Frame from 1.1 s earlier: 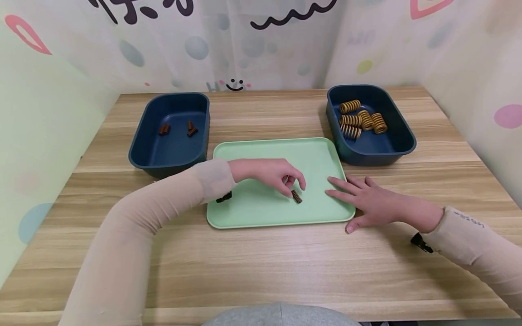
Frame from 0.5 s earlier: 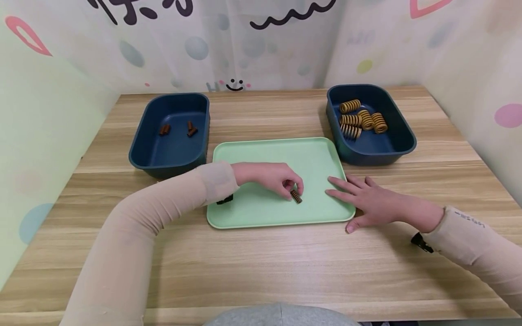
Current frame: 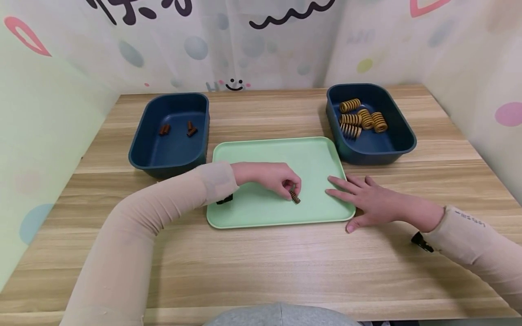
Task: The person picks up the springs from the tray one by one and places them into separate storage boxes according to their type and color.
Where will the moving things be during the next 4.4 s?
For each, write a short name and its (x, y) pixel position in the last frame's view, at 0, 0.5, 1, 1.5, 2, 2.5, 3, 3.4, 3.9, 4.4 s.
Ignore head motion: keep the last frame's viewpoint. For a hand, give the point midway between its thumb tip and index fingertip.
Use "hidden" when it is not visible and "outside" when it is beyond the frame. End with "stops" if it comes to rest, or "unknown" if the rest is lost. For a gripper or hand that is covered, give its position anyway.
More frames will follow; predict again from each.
small brown spring: (294, 197) (291, 194) (286, 185) (275, 166) (255, 139) (231, 117) (216, 106) (204, 104) (195, 108) (187, 116)
left hand: (291, 198) (287, 196) (282, 187) (272, 168) (253, 142) (230, 120) (215, 110) (203, 108) (194, 112) (188, 119)

